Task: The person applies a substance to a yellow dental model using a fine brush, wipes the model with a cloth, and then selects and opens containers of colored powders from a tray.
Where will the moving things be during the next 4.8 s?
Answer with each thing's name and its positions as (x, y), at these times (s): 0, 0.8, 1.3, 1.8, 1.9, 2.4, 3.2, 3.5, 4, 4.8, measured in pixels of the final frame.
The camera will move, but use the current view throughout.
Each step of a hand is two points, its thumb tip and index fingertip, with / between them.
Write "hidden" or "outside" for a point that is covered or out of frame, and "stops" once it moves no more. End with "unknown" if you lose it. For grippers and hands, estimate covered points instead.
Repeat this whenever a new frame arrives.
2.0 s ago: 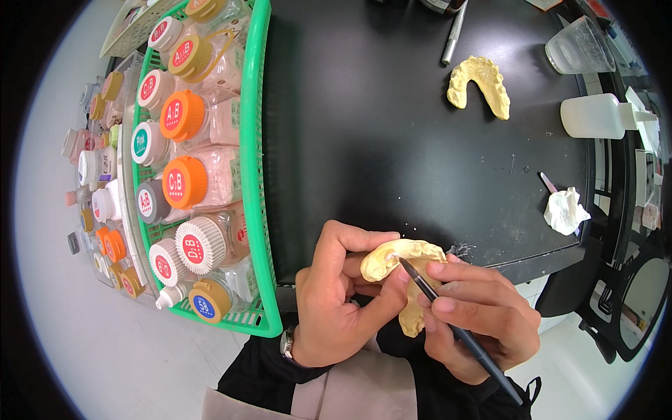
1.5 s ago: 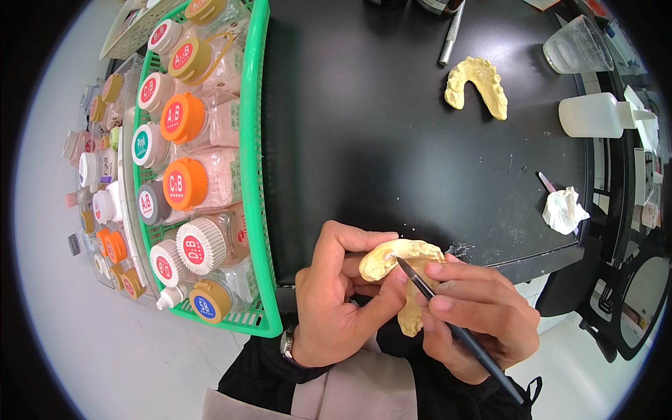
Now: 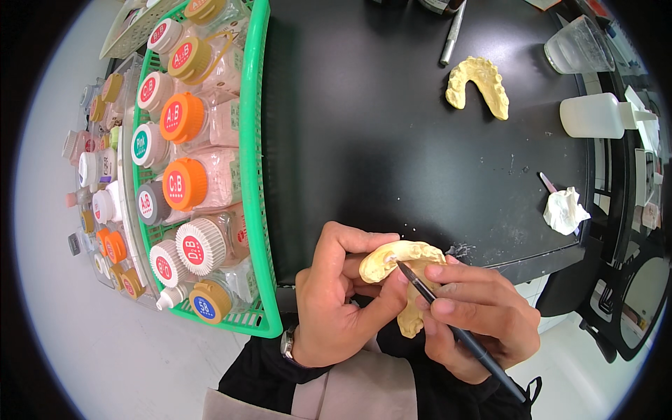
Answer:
yellow dental model with thick base: (411, 272) (411, 271) (412, 271) (427, 311) (439, 326) (471, 402) outside outside (454, 419) (452, 359)
black fine brush: (461, 333) (461, 332) (464, 332) (539, 319) (545, 333) (521, 401) outside outside (492, 405) (503, 373)
left hand: (406, 273)/(381, 236) (406, 274)/(381, 237) (405, 270)/(380, 236) (417, 282)/(416, 252) (431, 297)/(433, 262) (463, 370)/(468, 328) (464, 415)/(485, 380) (461, 412)/(481, 381) (459, 403)/(465, 372) (455, 338)/(447, 309)
right hand: (416, 311)/(434, 305) (415, 311)/(443, 306) (420, 312)/(445, 303) (557, 308)/(533, 265) (563, 316)/(542, 276) (482, 376)/(504, 350) (464, 412)/(497, 392) (450, 419)/(507, 384) (428, 395)/(485, 363) (482, 340)/(499, 309)

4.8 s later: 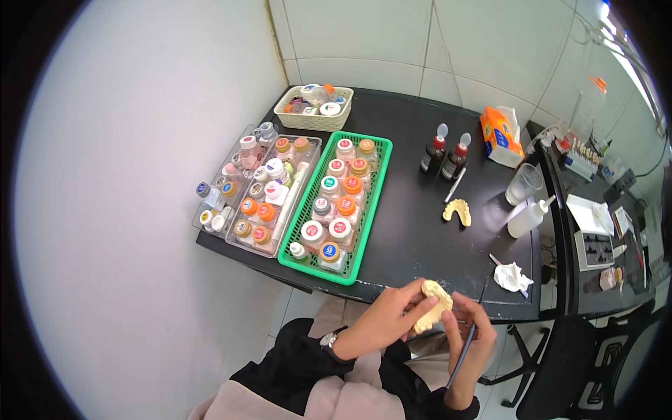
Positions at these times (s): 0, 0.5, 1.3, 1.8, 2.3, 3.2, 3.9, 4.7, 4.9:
yellow dental model with thick base: (435, 307) (412, 248) (413, 250) (413, 251) (415, 249) stops
black fine brush: (469, 336) (545, 322) (546, 168) (550, 226) (544, 295) (504, 262) (493, 234) stops
lavender spatula: (496, 260) (496, 260) (496, 260) (496, 260) (496, 260) (496, 260) (496, 256) (524, 261) (536, 262)
crumpled white tissue: (511, 278) (511, 278) (511, 278) (511, 278) (511, 278) (511, 278) (511, 278) (509, 261) (508, 258)
left hand: (436, 299)/(432, 298) (410, 242)/(402, 244) (411, 244)/(398, 248) (408, 246)/(397, 250) (410, 249)/(400, 253) (417, 287)/(406, 261) (430, 323)/(436, 310) (454, 334)/(455, 321) (473, 326)/(478, 296)
right hand: (452, 312)/(459, 295) (550, 301)/(543, 291) (541, 170)/(545, 173) (587, 248)/(583, 251) (547, 285)/(541, 291) (500, 271)/(508, 252) (499, 261)/(504, 260) (536, 234)/(538, 232) (573, 263)/(572, 259)

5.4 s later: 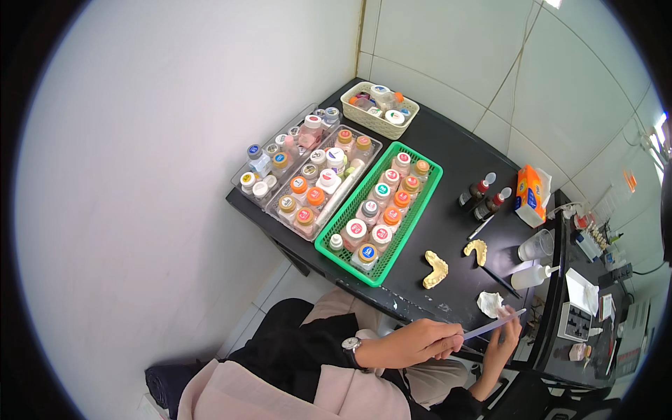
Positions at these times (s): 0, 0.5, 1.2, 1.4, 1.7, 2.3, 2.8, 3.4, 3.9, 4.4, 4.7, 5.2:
lavender spatula: (486, 328) (475, 316) (499, 327) (499, 322) (505, 324) (468, 293) (485, 303) (513, 344) (490, 342) stops
clear powder bottle with blue-labelled flip cap: (259, 160) (259, 160) (259, 160) (259, 160) (256, 160) (400, 282) (437, 302) (442, 309) (440, 323) stops
left hand: (458, 341)/(450, 348) (451, 336)/(445, 344) (262, 180)/(252, 169) (258, 174)/(243, 159) (264, 170)/(247, 160) (406, 294)/(383, 265) (443, 312)/(440, 284) (447, 321)/(454, 294) (445, 338)/(453, 308) stops
right hand: (503, 323)/(507, 313) (479, 341)/(488, 326) (508, 320)/(494, 312) (509, 319)/(496, 312) (513, 325)/(500, 317) (420, 306)/(445, 276) (470, 298)/(471, 285) (515, 342)/(503, 341) (478, 334)/(480, 337) (474, 332)/(476, 337) stops

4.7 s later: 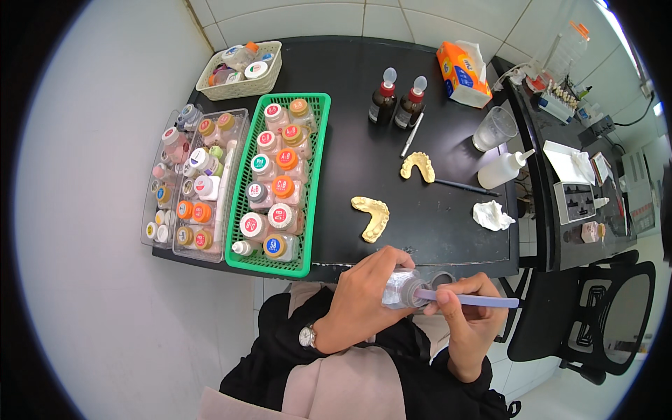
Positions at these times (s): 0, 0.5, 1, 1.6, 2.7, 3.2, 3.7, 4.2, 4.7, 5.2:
lavender spatula: (464, 299) (465, 296) (466, 305) (478, 283) (465, 270) (461, 278) (434, 295) (467, 241) (473, 234) (512, 256)
clear powder bottle with blue-labelled flip cap: (403, 290) (405, 289) (405, 287) (376, 271) (361, 254) (406, 293) (375, 296) (135, 213) (154, 209) (150, 211)
left hand: (419, 299)/(407, 264) (418, 297)/(407, 263) (419, 296)/(407, 262) (398, 277)/(378, 250) (380, 266)/(358, 231) (413, 307)/(403, 267) (384, 309)/(359, 271) (142, 212)/(128, 208) (160, 209)/(141, 204) (182, 148)/(166, 149)
right hand: (440, 291)/(447, 293) (443, 290)/(449, 292) (439, 296)/(448, 300) (487, 273)/(484, 283) (466, 272)/(457, 254) (452, 287)/(440, 260) (457, 311)/(443, 273) (488, 252)/(467, 223) (484, 246)/(468, 221) (512, 260)/(494, 240)

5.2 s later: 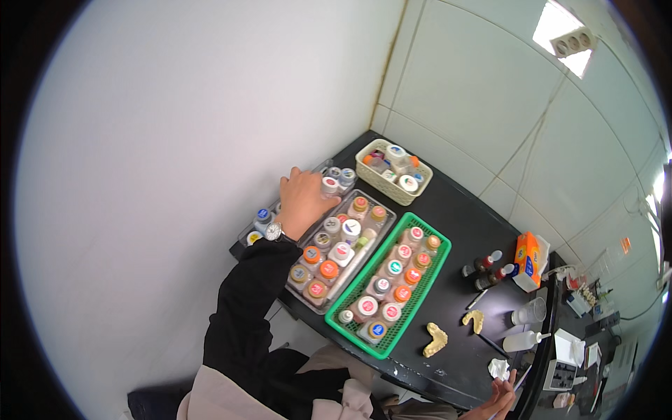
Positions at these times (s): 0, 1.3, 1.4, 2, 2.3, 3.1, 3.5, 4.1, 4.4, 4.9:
lavender spatula: (510, 394) (481, 396) (481, 398) (500, 387) (499, 387) (488, 413) (476, 403) (478, 401) (476, 398) (483, 394)
clear bottle of pink powder: (327, 193) (427, 404) (428, 404) (426, 387) (430, 369) (442, 376) (438, 390) (438, 392) (432, 384) (429, 374)
white screw cap with red label: (330, 185) (448, 405) (453, 404) (484, 385) (477, 381) stops
left hand: (332, 200)/(316, 187) outside/(438, 395) outside/(438, 395) (426, 402)/(443, 378) (431, 387)/(446, 358) (435, 386)/(462, 362) (436, 405)/(460, 378) (436, 409)/(458, 382) (433, 402)/(452, 375) (432, 392)/(446, 365)
right hand: (510, 395)/(502, 383) (445, 412)/(462, 395) (450, 412)/(466, 394) (474, 391)/(492, 379) (479, 384)/(494, 377) (496, 416)/(495, 413) (468, 401)/(470, 398) (478, 398)/(475, 399) (486, 395)/(484, 396) (495, 392)/(490, 394)

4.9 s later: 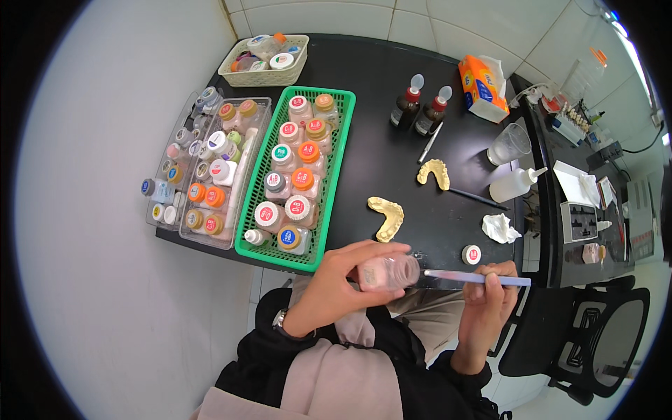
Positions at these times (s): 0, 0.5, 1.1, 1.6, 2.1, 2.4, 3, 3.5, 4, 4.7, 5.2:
lavender spatula: (478, 278) (455, 272) (431, 291) (477, 254) (443, 276) (443, 301) (421, 272) (461, 251) (497, 266) (488, 248) (470, 232)
clear bottle of pink powder: (386, 273) (374, 258) (375, 259) (378, 262) (400, 291) (398, 320) (384, 291) (146, 141) (189, 123) (195, 129) (196, 136)
white screw cap with red label: (471, 254) (471, 254) (471, 254) (470, 253) (427, 292) (424, 324) (394, 294) (145, 123) (186, 114) (195, 124) (194, 127)
left hand: (400, 297)/(405, 252) (396, 278)/(391, 234) (396, 277)/(392, 233) (396, 282)/(394, 240) (409, 312)/(416, 275) (403, 347)/(414, 320) (393, 305)/(386, 268) (159, 140)/(139, 128) (200, 126)/(183, 118) (205, 134)/(191, 124) (201, 140)/(188, 111)
right hand: (493, 273)/(488, 276) (458, 273)/(456, 270) (432, 297)/(432, 291) (462, 262)/(472, 254) (424, 309)/(435, 295) (424, 339)/(435, 323) (394, 304)/(416, 288) (453, 268)/(448, 260) (493, 278)/(487, 268) (487, 257)/(476, 253) (468, 242)/(458, 240)

